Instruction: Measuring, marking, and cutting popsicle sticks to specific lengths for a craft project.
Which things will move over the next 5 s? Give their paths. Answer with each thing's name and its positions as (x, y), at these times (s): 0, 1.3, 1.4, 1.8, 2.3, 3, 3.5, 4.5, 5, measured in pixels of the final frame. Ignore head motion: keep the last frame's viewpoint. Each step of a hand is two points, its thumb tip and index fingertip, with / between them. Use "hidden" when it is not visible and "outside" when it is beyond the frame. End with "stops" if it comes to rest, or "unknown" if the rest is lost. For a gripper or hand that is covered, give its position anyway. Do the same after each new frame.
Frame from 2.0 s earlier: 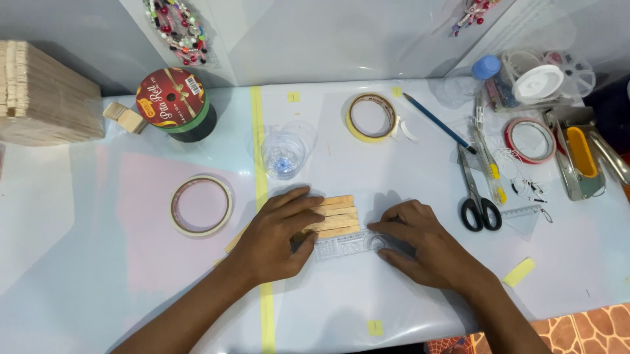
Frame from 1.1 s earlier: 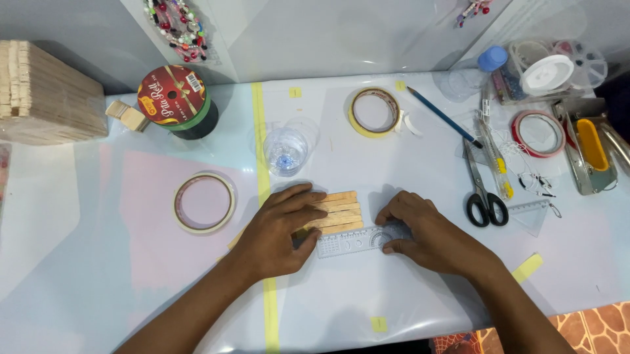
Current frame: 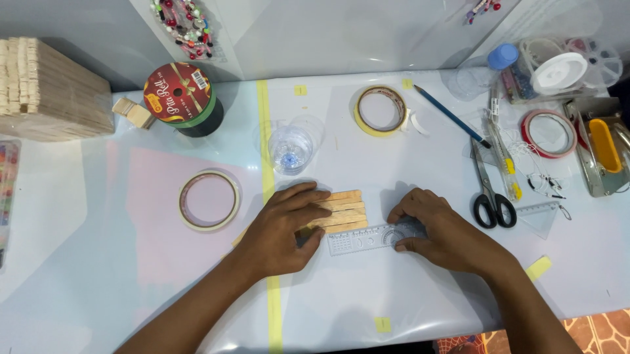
taped popsicle stick panel: (330, 213) (335, 208) (337, 205) (338, 213) (336, 213) (333, 214) (336, 216) (344, 227) (348, 235)
clear plastic ruler: (381, 237) (393, 240) (393, 240) (388, 241) (391, 244) (399, 250) (402, 263) (419, 239) (421, 245)
left hand: (318, 230)/(332, 216) (334, 209)/(343, 182) (332, 204)/(343, 181) (329, 207)/(348, 190) (327, 211)/(340, 198) (353, 258)/(343, 254) (342, 231)/(343, 187) (354, 231)/(361, 239) (355, 229)/(355, 198)
right hand: (395, 247)/(393, 224) (485, 205)/(494, 193) (487, 210)/(490, 201) (420, 254)/(412, 219) (420, 251)/(415, 225) (424, 265)/(412, 242) (433, 273)/(428, 255) (448, 263)/(446, 237) (448, 267)/(452, 250)

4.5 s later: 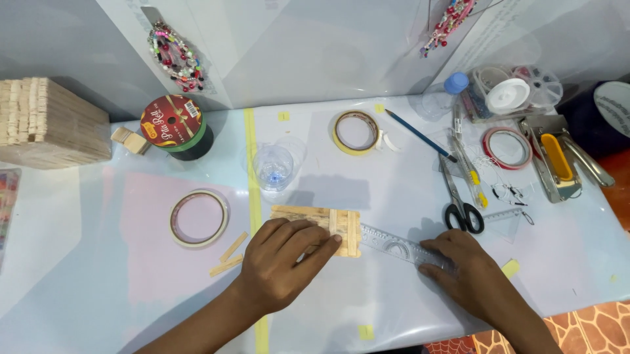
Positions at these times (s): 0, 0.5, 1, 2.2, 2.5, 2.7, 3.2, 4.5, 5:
taped popsicle stick panel: (317, 229) (325, 241) (336, 260) (319, 226) (320, 223) (320, 221) (319, 222) (308, 220) (308, 219)
clear plastic ruler: (397, 247) (398, 253) (396, 248) (375, 224) (353, 231) (347, 234) (335, 237) (327, 236) (328, 236)
left hand: (326, 233)/(332, 240) (330, 235)/(331, 208) (342, 252)/(350, 244) (320, 224)/(324, 198) (323, 224)/(323, 203) (340, 234)/(328, 200) (338, 237)/(331, 202) (323, 243)/(323, 204) (324, 244)/(324, 204)
right hand: (425, 268)/(422, 245) (425, 272)/(429, 256) (421, 271)/(425, 255) (388, 233)/(388, 223) (355, 246)/(358, 234) (350, 246)/(361, 234) (360, 244)/(354, 221) (346, 233)/(338, 206) (345, 234)/(338, 206)

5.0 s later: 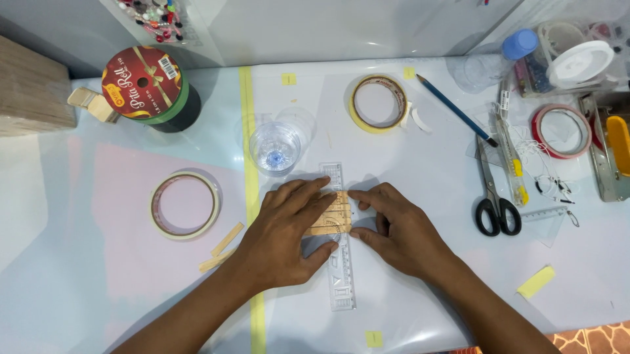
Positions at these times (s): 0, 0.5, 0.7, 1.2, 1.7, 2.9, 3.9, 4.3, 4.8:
blue pencil: (457, 110) (457, 110) (457, 110) (457, 110) (457, 110) (457, 110) (454, 105) (521, 80) (428, 159)
right hand: (358, 230)/(351, 196) (358, 230)/(352, 196) (359, 229)/(352, 197) (361, 226)/(352, 195) (359, 225)/(351, 196) (360, 223)/(351, 194) (463, 114)/(465, 112) (507, 94)/(537, 80) (409, 169)/(393, 168)

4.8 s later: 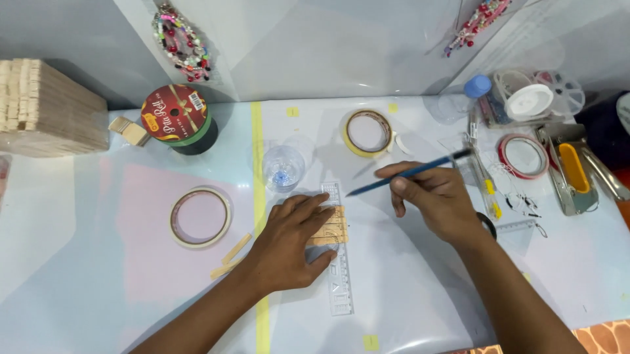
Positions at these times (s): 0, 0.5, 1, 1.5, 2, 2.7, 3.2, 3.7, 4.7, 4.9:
blue pencil: (409, 173) (370, 189) (365, 191) (365, 183) (365, 163) (371, 159) (389, 223) (385, 232) (393, 275) (432, 251)
right hand: (394, 181)/(381, 181) (364, 191)/(358, 205) (357, 194)/(353, 208) (357, 188)/(354, 198) (356, 168)/(354, 178) (359, 161)/(358, 174) (370, 211)/(367, 219) (365, 218)/(362, 227) (370, 268)/(369, 263) (405, 239)/(403, 232)

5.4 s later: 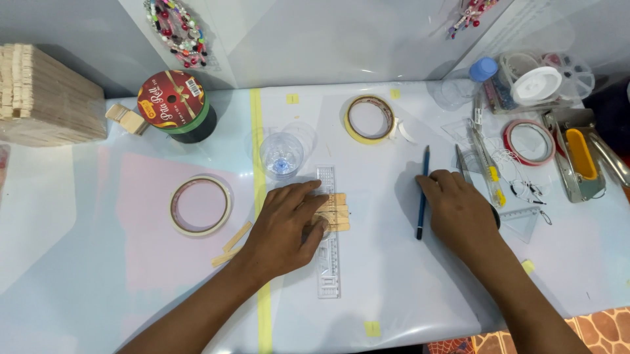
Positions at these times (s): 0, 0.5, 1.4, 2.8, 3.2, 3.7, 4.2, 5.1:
taped popsicle stick panel: (316, 214) (318, 214) (318, 221) (307, 232) (296, 234) (295, 235) stops
clear plastic ruler: (328, 232) (327, 233) (388, 198) (374, 188) stops
blue pencil: (423, 193) (409, 184) stops
black-handled scissors: (466, 175) (466, 175) (466, 175) (391, 228) (340, 232) (342, 236) stops
left hand: (321, 223)/(325, 200) (306, 228)/(319, 180) (318, 232)/(322, 187) (314, 226)/(311, 228) (312, 215)/(276, 229) (310, 217)/(283, 230) (312, 220)/(295, 233) (311, 221)/(306, 231)
right hand: (437, 196)/(425, 184) (318, 265)/(348, 206) (399, 228)/(412, 215) (402, 249)/(391, 217) (365, 263)/(345, 237) (363, 265)/(344, 244) stops

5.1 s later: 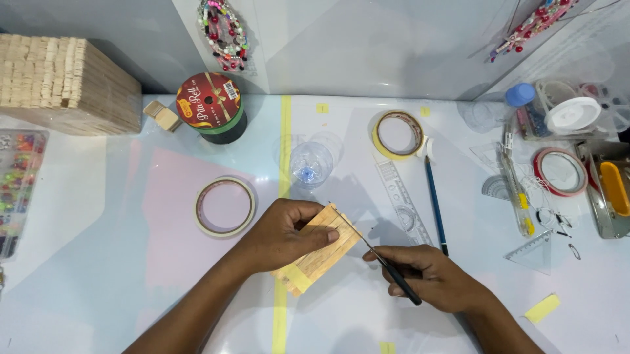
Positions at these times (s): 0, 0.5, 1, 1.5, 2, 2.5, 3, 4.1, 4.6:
taped popsicle stick panel: (318, 250) (318, 250) (318, 251) (319, 256) (321, 258) (321, 259) (325, 266) (327, 270) (329, 276)
left hand: (338, 233)/(331, 242) (337, 234)/(322, 246) (335, 226)/(322, 245) (337, 227)/(316, 249) (340, 228)/(317, 248) (339, 229)/(331, 251) (345, 236)/(344, 254) (349, 242)/(316, 255) (352, 249)/(335, 267)

